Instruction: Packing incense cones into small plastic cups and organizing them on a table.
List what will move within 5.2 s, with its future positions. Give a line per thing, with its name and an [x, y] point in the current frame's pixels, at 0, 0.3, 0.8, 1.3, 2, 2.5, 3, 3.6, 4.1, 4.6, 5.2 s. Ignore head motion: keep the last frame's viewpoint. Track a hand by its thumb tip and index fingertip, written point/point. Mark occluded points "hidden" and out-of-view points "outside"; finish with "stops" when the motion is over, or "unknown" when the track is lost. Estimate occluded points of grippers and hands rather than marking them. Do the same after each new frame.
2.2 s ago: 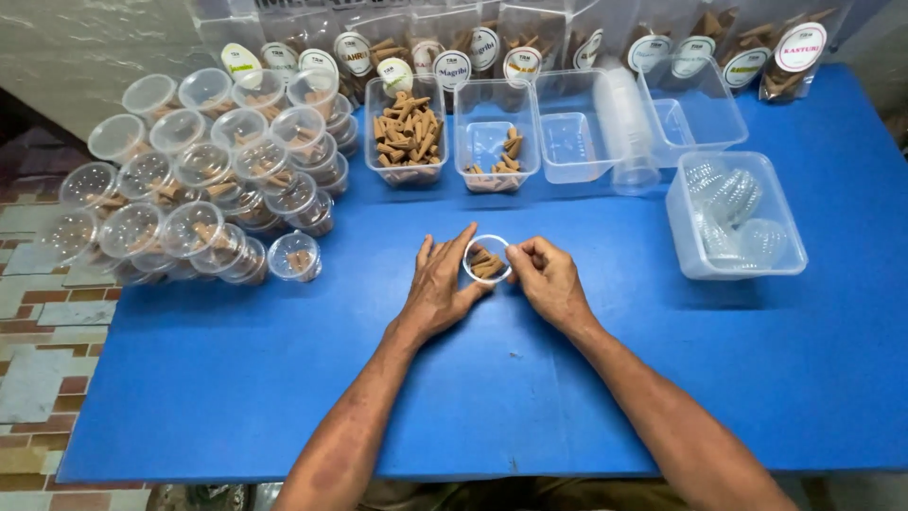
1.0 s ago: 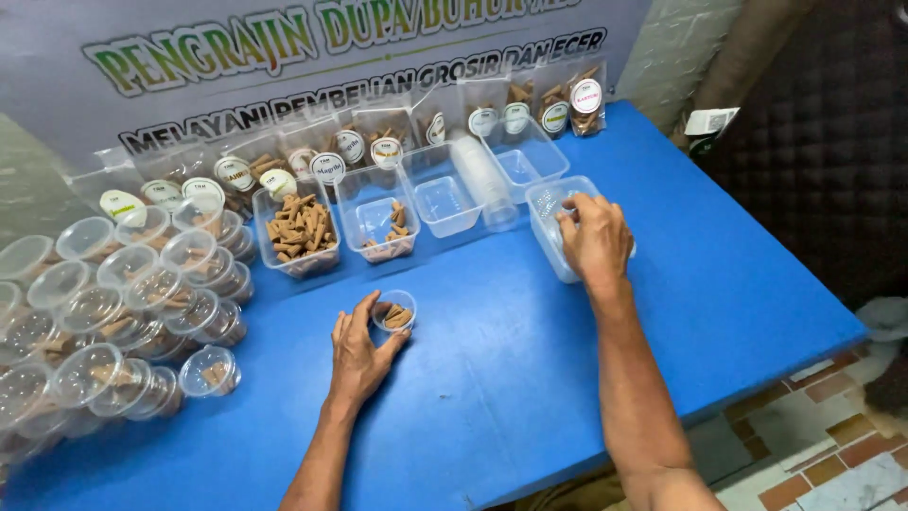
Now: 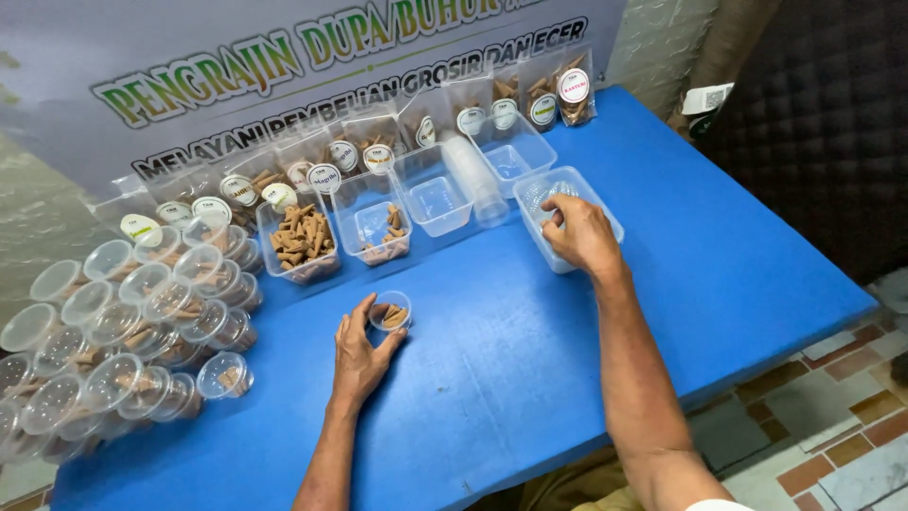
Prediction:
clear round plastic lid: hidden hidden hidden hidden [555, 205] [476, 236] [391, 317] [394, 326] stops
left hand: [405, 333]/[376, 294] [406, 335]/[376, 294] [405, 336]/[376, 296] [405, 335]/[377, 295] [406, 336]/[377, 296] [402, 334]/[367, 297] [382, 321]/[382, 322] [385, 325]/[388, 337] [394, 326]/[392, 329] [391, 326]/[388, 330] [389, 325]/[386, 339]
right hand: [544, 223]/[542, 208] [534, 238]/[533, 221] [531, 240]/[530, 222] [551, 216]/[548, 205] [573, 199]/[569, 187] [492, 222]/[486, 206] [406, 304]/[396, 291] [408, 323]/[410, 326] [405, 307]/[405, 313] [407, 304]/[410, 306] [405, 320]/[407, 322]

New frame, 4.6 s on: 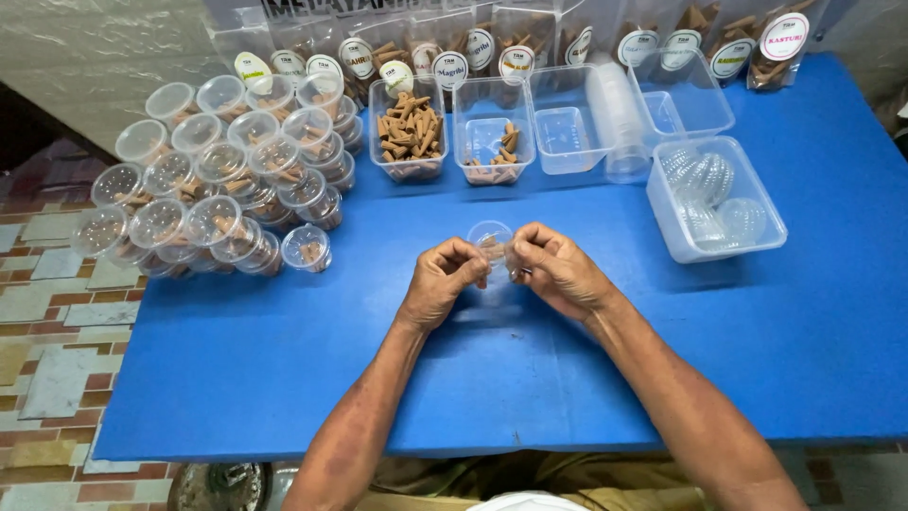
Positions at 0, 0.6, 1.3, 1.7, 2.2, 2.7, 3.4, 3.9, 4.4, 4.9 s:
clear round plastic lid: [494, 258] [492, 262] [492, 260] [494, 256] [510, 235] [494, 254] stops
left hand: [488, 261]/[482, 263] [487, 259]/[477, 271] [488, 255]/[487, 233] [478, 251]/[465, 214] [462, 235]/[459, 230] [485, 256]/[485, 258] [480, 244]/[472, 230] [485, 254]/[474, 232] [475, 247]/[477, 226] [478, 248]/[475, 227]
right hand: [516, 244]/[515, 246] [506, 260]/[506, 262] [505, 254]/[506, 234] [515, 247]/[519, 215] [526, 235]/[529, 212] [512, 250]/[513, 250] [512, 265]/[516, 233] [504, 254]/[519, 213] [495, 263]/[497, 226] [502, 251]/[504, 222]

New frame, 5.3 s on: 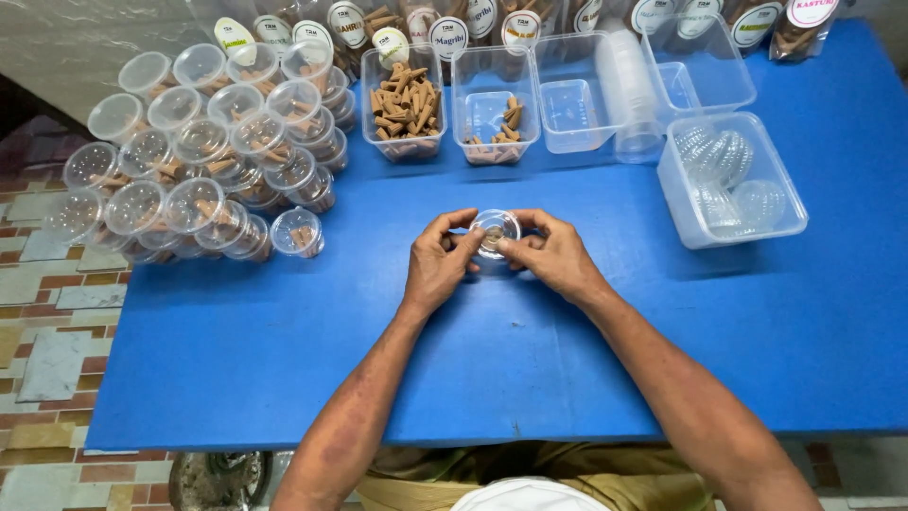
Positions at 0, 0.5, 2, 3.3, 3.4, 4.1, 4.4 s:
small plastic cup with incense cones: [495, 237] [493, 238] [492, 245] [487, 257] stops
clear round plastic lid: [495, 233] [493, 234] [492, 242] [487, 253] stops
left hand: [481, 231]/[474, 212] [480, 233]/[477, 206] [478, 231]/[477, 217] [477, 231]/[476, 226] [475, 228]/[477, 224] [472, 246]/[479, 225] [467, 243]/[473, 229]
right hand: [499, 246]/[508, 217] [507, 231]/[508, 219] [501, 233]/[502, 208] [497, 236]/[491, 223] stops

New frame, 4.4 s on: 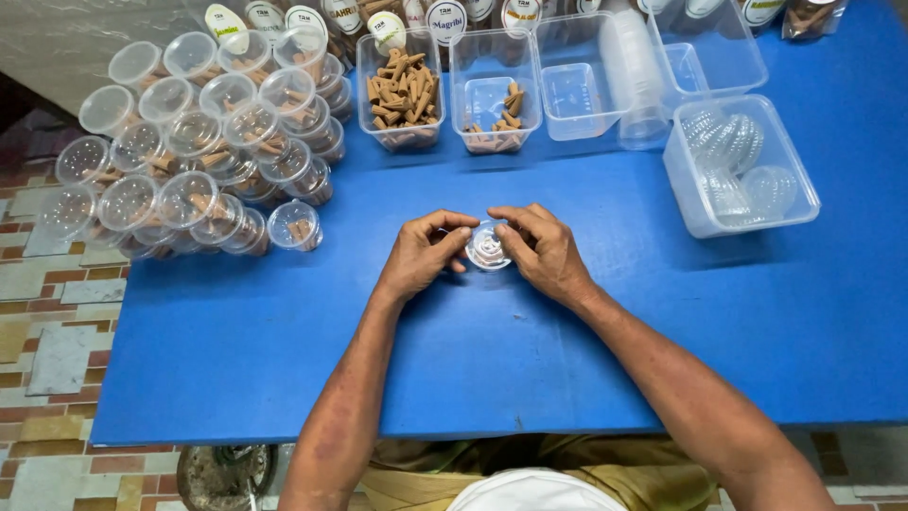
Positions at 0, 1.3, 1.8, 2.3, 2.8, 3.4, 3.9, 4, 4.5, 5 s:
small plastic cup with incense cones: [488, 248] [489, 233] [490, 235] [489, 224] [490, 224] [487, 226] [394, 191] [348, 190] [280, 225] [278, 219]
clear round plastic lid: [488, 244] [489, 229] [490, 231] [489, 220] [490, 220] [487, 222] [393, 187] [346, 186] [277, 219] [275, 213]
left hand: [468, 234]/[474, 220] [465, 220]/[464, 204] [466, 221]/[471, 209] [474, 237]/[468, 195] [489, 248]/[482, 198] [497, 253]/[457, 169] [421, 210]/[322, 155] [380, 204]/[266, 169] [316, 217]/[223, 223] [317, 220]/[231, 229]
right hand: [502, 227]/[493, 212] [509, 238]/[503, 206] [502, 256]/[499, 204] [518, 237]/[510, 202] [512, 237]/[505, 200] [518, 245]/[506, 190] [525, 236]/[510, 190] [525, 237]/[512, 191] [509, 243]/[499, 213] [506, 246]/[494, 216]

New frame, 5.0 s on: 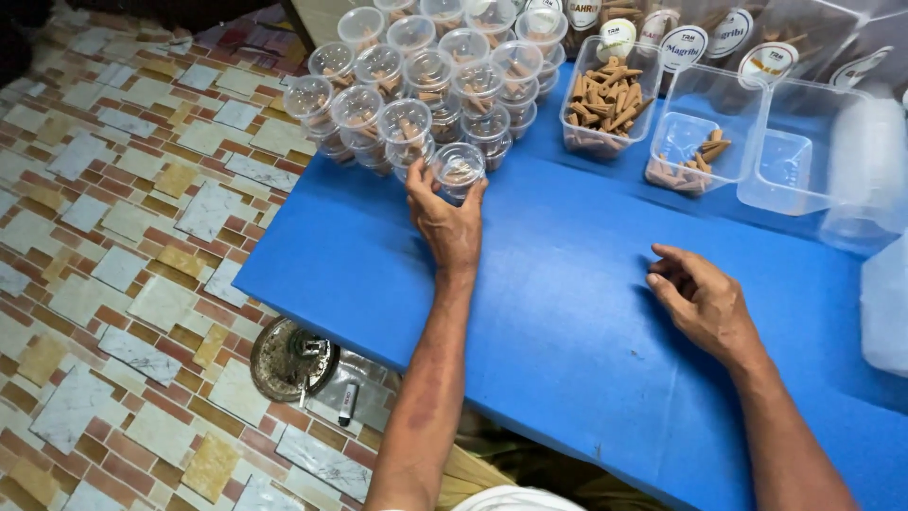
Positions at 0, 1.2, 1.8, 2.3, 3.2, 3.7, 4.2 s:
short stack of clear plastic cups: [858, 221] [858, 221] [858, 221] [858, 221] [858, 221] [858, 221] [868, 191]
left hand: [490, 184]/[424, 161] [506, 183]/[419, 160] [662, 262]/[652, 237] [658, 264]/[637, 255] stops
right hand: [652, 282]/[652, 248] [653, 276]/[655, 250] [685, 258]/[683, 248] [676, 269]/[689, 270] [681, 273]/[694, 272] [805, 235]/[841, 224] [813, 208]/[830, 206]

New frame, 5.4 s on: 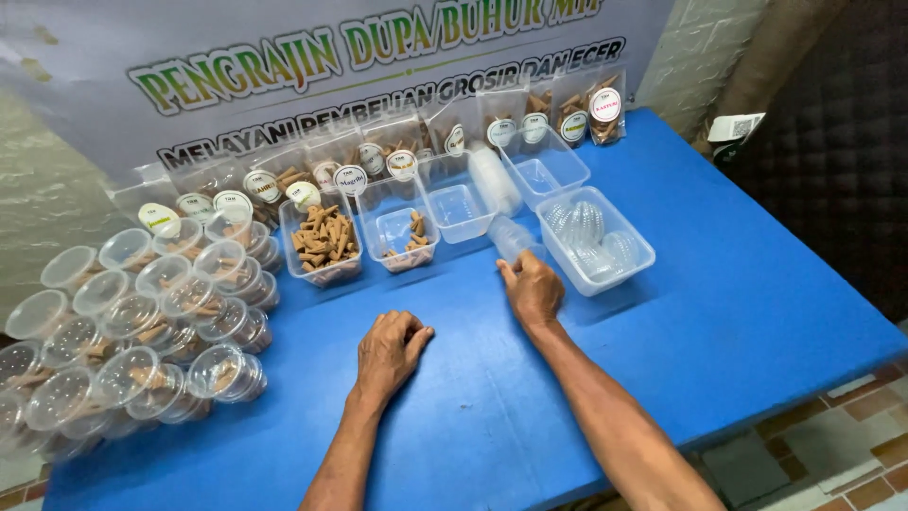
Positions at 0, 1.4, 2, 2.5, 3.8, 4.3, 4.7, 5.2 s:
small clear plastic cup: [522, 254] [420, 305] [414, 307] stops
brown incense cone: hidden hidden hidden hidden hidden hidden [394, 231] [404, 303]
left hand: [430, 332]/[417, 336] [430, 321]/[410, 284] [430, 331]/[402, 300] [430, 331]/[398, 297] [428, 332]/[402, 309] stops
right hand: [500, 266]/[516, 272] [435, 304]/[425, 303] [425, 323]/[419, 283] [430, 319]/[424, 283] [409, 233]/[407, 231] [406, 240]/[408, 236] [393, 231]/[389, 226] [399, 296]/[403, 289]

